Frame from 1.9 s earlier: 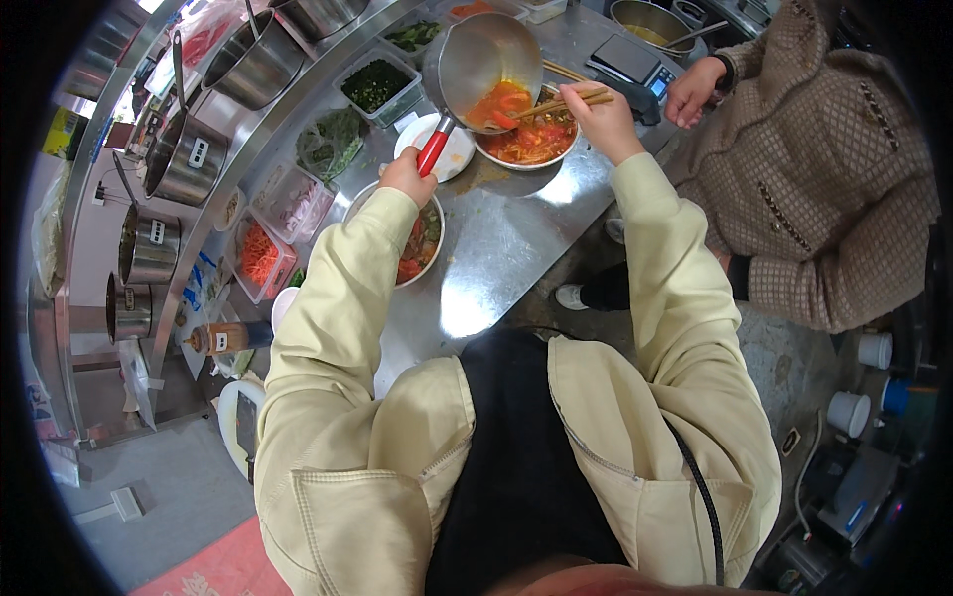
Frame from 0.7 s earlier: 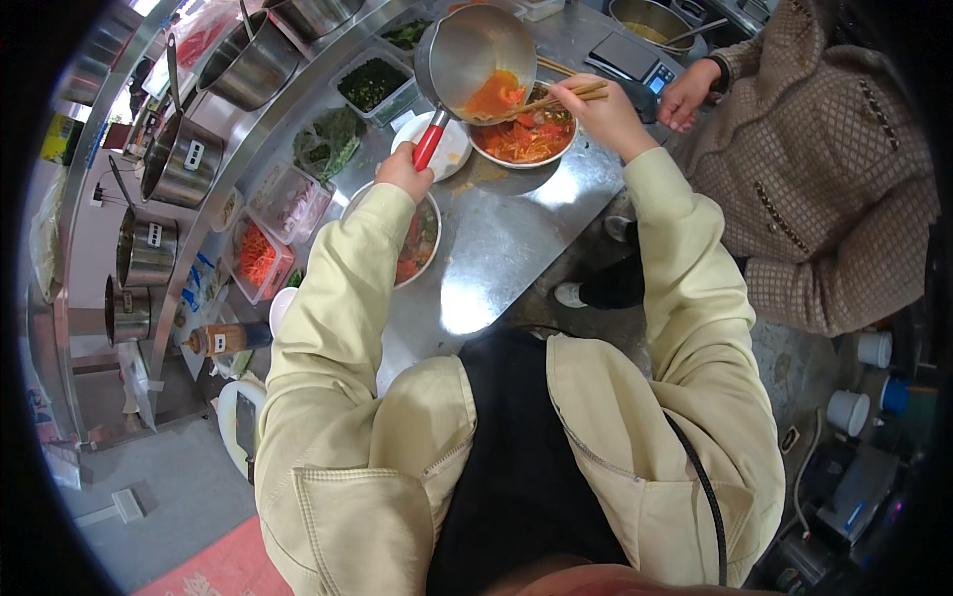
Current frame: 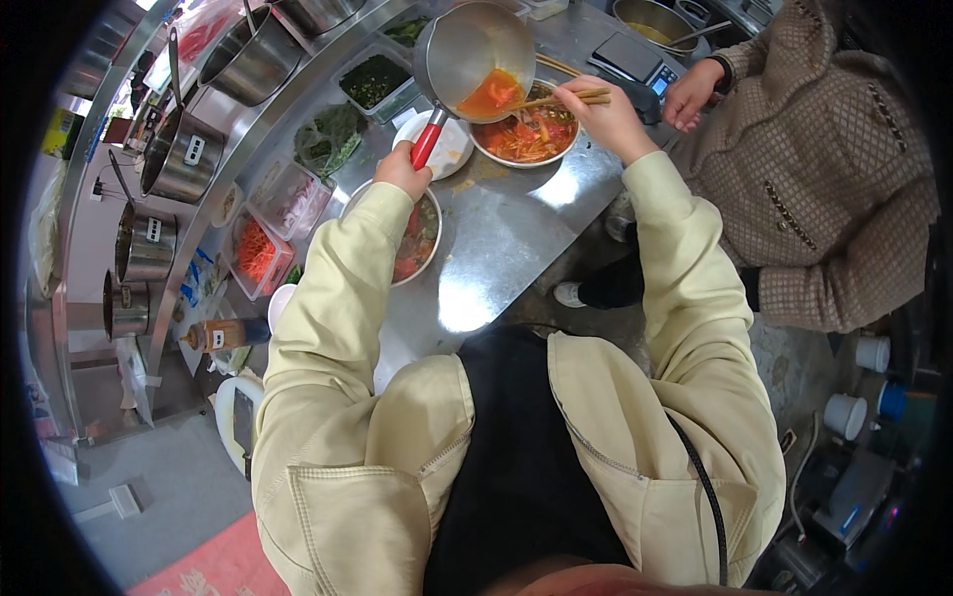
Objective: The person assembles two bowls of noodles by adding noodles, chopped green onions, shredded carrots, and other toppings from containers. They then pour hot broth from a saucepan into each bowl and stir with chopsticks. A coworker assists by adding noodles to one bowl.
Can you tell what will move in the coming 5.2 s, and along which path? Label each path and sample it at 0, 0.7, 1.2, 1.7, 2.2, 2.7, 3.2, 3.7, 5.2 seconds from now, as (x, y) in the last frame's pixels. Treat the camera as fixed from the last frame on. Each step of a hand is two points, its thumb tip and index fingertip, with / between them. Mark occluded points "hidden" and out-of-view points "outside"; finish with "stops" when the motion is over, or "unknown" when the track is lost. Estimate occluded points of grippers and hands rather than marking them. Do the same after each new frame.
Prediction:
steel saucepan with red handle: (478, 61) (457, 66) (357, 117) (290, 182) (304, 147) (300, 143) (286, 163) (291, 175) (198, 481)
pair of wooden chopsticks: (560, 98) (535, 85) (496, 90) (356, 148) (372, 132) (401, 136) (397, 158) (486, 154) (410, 201)
left hand: (424, 169)/(414, 149) (411, 180)/(399, 164) (343, 248)/(334, 231) (300, 302)/(289, 290) (294, 266)/(285, 253) (296, 262)/(284, 249) (276, 285)/(265, 272) (270, 309)/(260, 297) (306, 536)/(298, 527)
right hand: (557, 93)/(561, 94) (537, 83)/(540, 80) (496, 85)/(483, 87) (342, 149)/(343, 151) (353, 131)/(353, 128) (394, 123)/(394, 123) (453, 117)/(445, 114) (498, 143)/(494, 141) (400, 215)/(400, 211)

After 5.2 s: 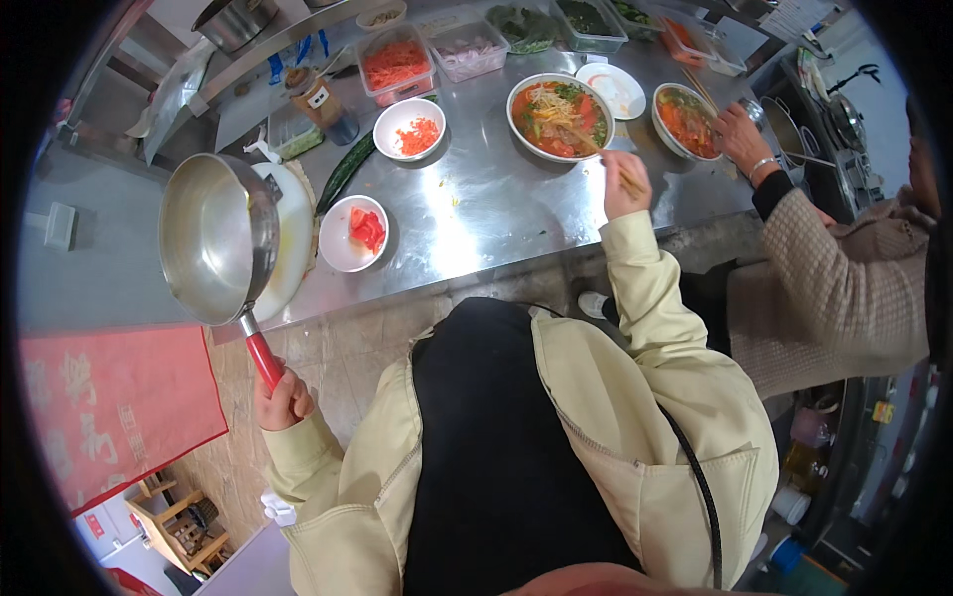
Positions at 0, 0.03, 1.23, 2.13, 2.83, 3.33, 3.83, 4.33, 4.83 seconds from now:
steel saucepan with red handle: (219, 238) (213, 244) (237, 207) stops
pair of wooden chopsticks: (599, 152) (602, 152) (412, 207) (393, 216) stops
left hand: (289, 374)/(281, 358) (281, 373)/(274, 358) (262, 273)/(264, 274) (239, 314)/(246, 310) (478, 131)/(472, 134) (430, 221)/(416, 205) (485, 138)/(477, 137) (538, 79)/(537, 76) (504, 68)/(505, 72)
right hand: (606, 159)/(604, 155) (612, 160)/(609, 157) (430, 262)/(419, 255) (571, 277)/(566, 255) (595, 260)/(596, 248) (569, 258)/(570, 242) (607, 183)/(607, 172) (600, 160)/(589, 151) (593, 157)/(589, 151)

